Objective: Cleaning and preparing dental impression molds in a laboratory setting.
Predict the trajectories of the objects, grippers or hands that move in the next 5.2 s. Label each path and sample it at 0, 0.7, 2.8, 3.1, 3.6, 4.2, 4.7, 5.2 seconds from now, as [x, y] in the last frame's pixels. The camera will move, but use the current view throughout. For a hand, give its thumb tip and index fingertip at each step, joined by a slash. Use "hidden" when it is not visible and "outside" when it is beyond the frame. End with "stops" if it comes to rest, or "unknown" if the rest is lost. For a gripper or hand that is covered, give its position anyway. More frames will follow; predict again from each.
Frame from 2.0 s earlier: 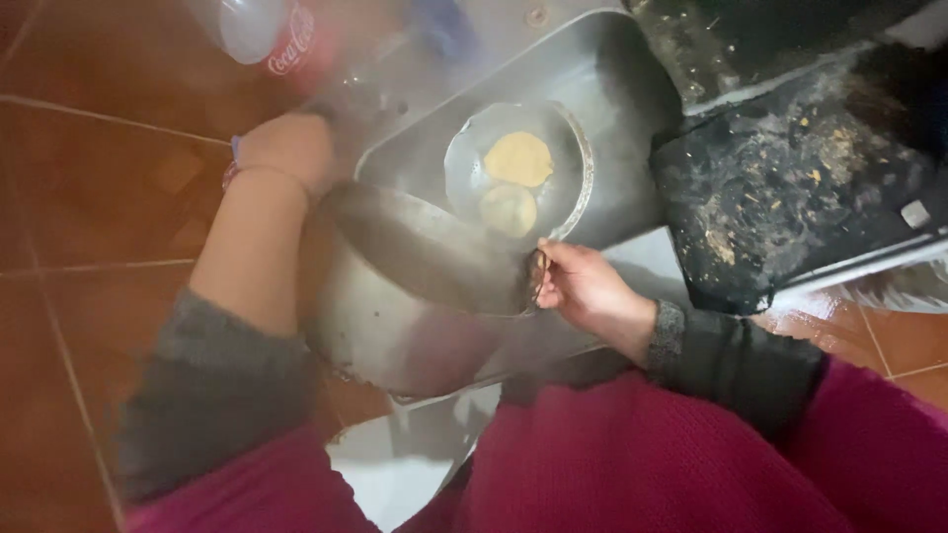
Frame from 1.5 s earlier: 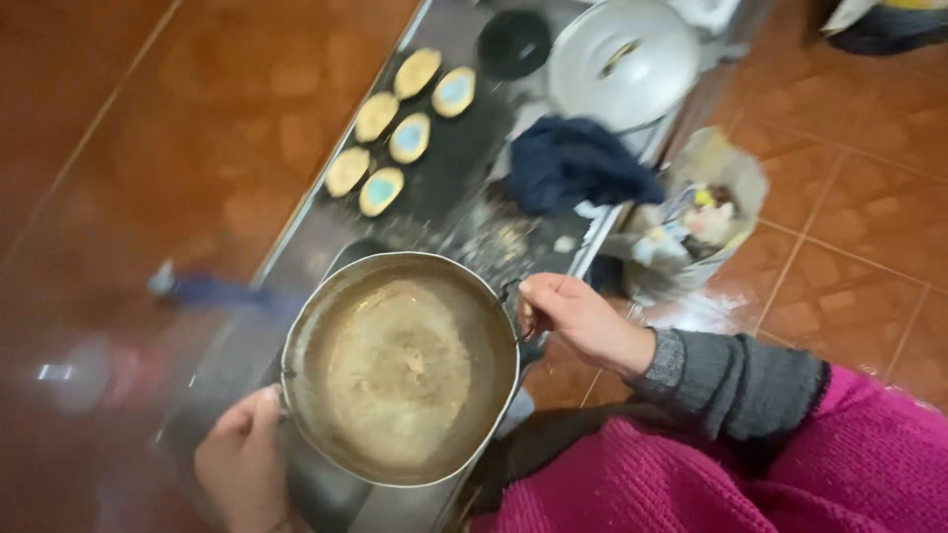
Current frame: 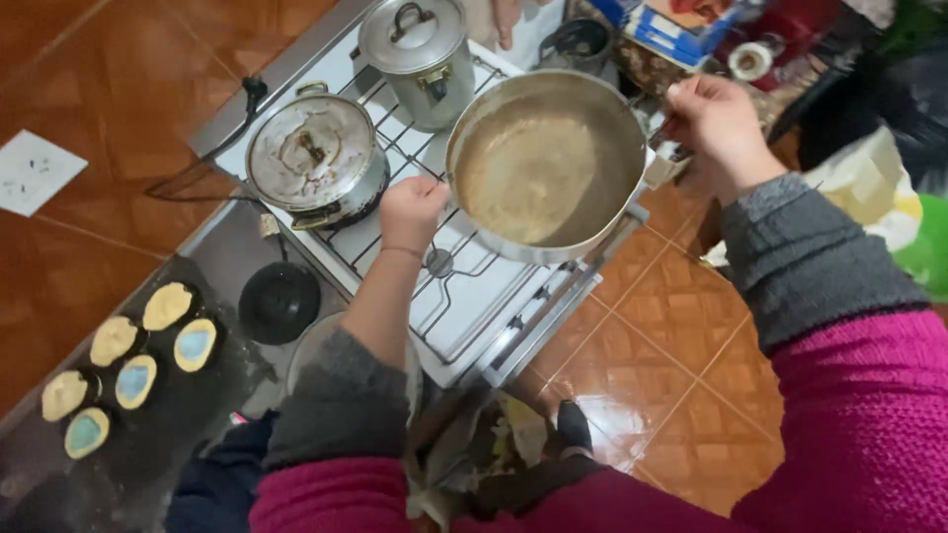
navy blue cloth: [222, 481] [222, 481] [222, 481] [222, 481] outside outside outside outside
left hand: [445, 187]/[440, 194] [507, 365]/[509, 367] outside outside outside outside outside outside
right hand: [672, 87]/[670, 103] [528, 256]/[518, 255] [493, 249]/[514, 239] [370, 457]/[396, 437] outside outside outside outside

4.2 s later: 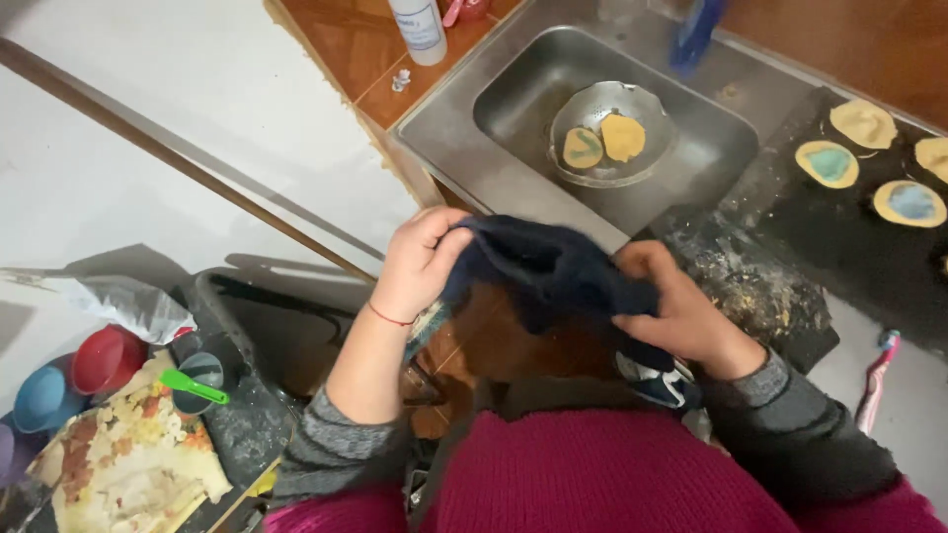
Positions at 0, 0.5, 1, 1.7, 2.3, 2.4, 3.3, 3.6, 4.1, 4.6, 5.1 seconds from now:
navy blue cloth: [545, 269] [399, 237] [401, 168] [468, 231] [609, 275] [609, 271] [588, 260] [605, 232] [608, 239] [710, 284] [880, 362]
metal flask with plain yellow dental mold: [622, 136] [622, 136] [622, 136] [622, 136] [622, 136] [622, 136] [601, 164] [612, 112] [623, 117] [767, 176] [910, 257]
left hand: [471, 235]/[471, 221] [425, 170]/[423, 167] [407, 149]/[418, 156] [483, 205]/[508, 220] [547, 265]/[580, 213] [547, 269]/[591, 226] [563, 260]/[585, 239] [568, 269]/[596, 251] [575, 273]/[604, 263] [673, 299]/[710, 289] [909, 356]/outside
right hand: [620, 318]/[619, 263] [450, 253]/[459, 203] [416, 188]/[422, 177] [488, 262]/[483, 241] [665, 246]/[658, 258] [646, 222]/[642, 221] [629, 192]/[640, 191] [636, 166]/[639, 155] [619, 174]/[625, 161] [794, 224]/[805, 219] outside

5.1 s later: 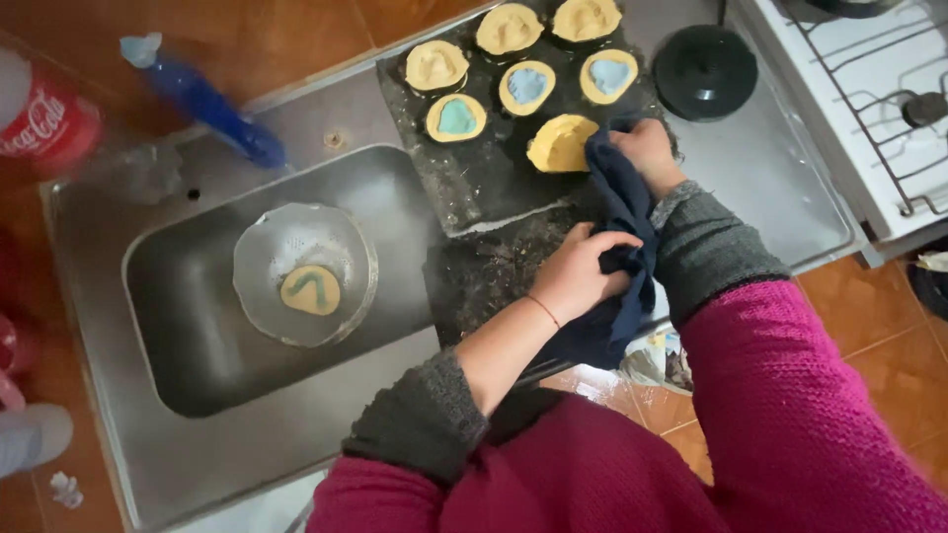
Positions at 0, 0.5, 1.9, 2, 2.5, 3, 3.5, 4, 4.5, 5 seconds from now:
navy blue cloth: [619, 244] [626, 248] [390, 373] [379, 381] [352, 412] [442, 346] [529, 250] [545, 228] [520, 246] [527, 240]
metal flask with plain yellow dental mold: [563, 145] [560, 147] [600, 110] stops
metal flask with green-arch dental mold: [310, 290] [310, 290] [321, 306] [305, 311] [215, 352] [396, 234] [518, 136] [534, 130] [541, 131] [543, 123]
left hand: [624, 280]/[635, 245] [618, 291]/[629, 255] [371, 425]/[366, 398] [371, 434]/[369, 408] [373, 443]/[382, 410] [428, 419]/[442, 389] [508, 299]/[530, 267] [526, 283]/[547, 257] [496, 124]/[488, 120] [491, 128]/[486, 129]
right hand: [606, 137]/[614, 134] [629, 133]/[635, 130] [365, 295]/[373, 288] [359, 301]/[365, 293] [300, 366]/[291, 359] [446, 248]/[443, 239] [547, 151]/[549, 151] [563, 143]/[569, 142] [578, 153]/[581, 153] [581, 154]/[583, 147]

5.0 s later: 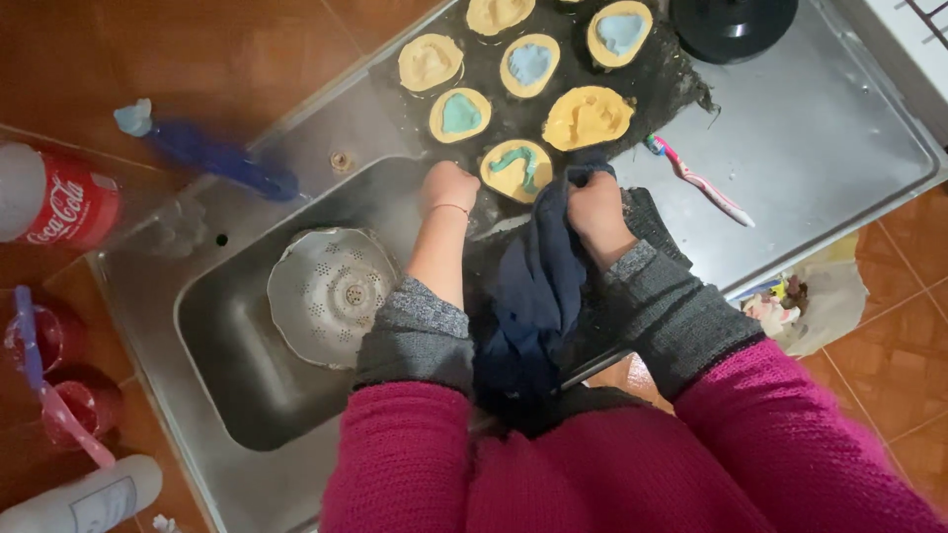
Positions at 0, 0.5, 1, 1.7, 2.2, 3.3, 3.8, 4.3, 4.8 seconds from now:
navy blue cloth: [536, 289] [543, 296] [460, 344] outside outside outside outside outside outside
left hand: [471, 182]/[468, 182] [451, 182]/[446, 183] [496, 406]/[461, 346] outside outside outside outside [300, 365]/[317, 348] [373, 351]/[371, 345]
right hand: [568, 185]/[571, 174] [590, 200]/[588, 199] [413, 421]/[404, 374] [388, 440]/[397, 428] [327, 350]/[330, 341] [351, 324]/[353, 308] [315, 351]/[324, 338] [330, 369]/[328, 365] [406, 394]/[427, 402]

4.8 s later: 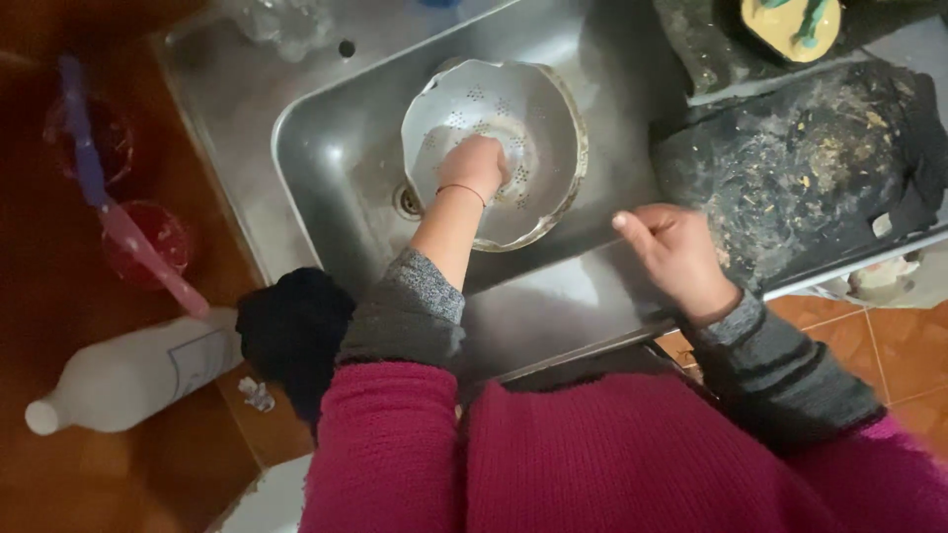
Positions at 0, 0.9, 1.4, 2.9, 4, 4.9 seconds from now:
left hand: [503, 172]/[501, 164] [539, 207]/[539, 198] [598, 209]/[600, 203] outside [922, 195]/[904, 199] [932, 242]/outside
right hand: [622, 216]/[635, 235] [579, 229]/[569, 260] [658, 237]/[646, 272] outside outside/[932, 227] outside/[920, 250]

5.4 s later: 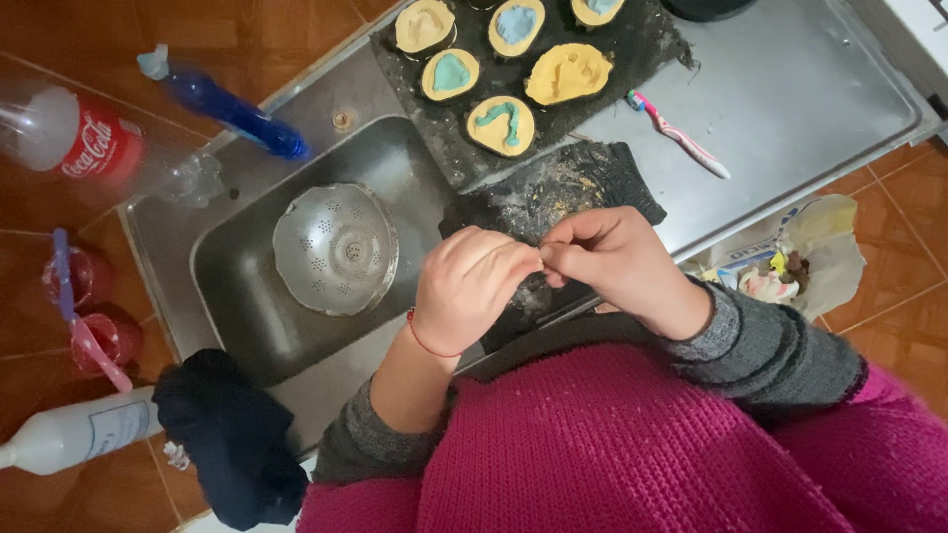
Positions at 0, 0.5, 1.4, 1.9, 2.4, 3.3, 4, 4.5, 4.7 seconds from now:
left hand: [533, 262]/[527, 252] [534, 267]/[528, 260] [541, 262]/[536, 251] [503, 179]/[503, 180] [540, 63]/[537, 56] [553, 44]/[554, 32] [556, 64]/[561, 57] [551, 77]/[551, 69] [549, 77]/[550, 70]
right hand: [549, 252]/[542, 262] [552, 256]/[549, 271] [551, 254]/[548, 266] [597, 229]/[606, 235] [609, 188]/[617, 187] [608, 189]/[619, 182] [626, 151]/[631, 156] stops

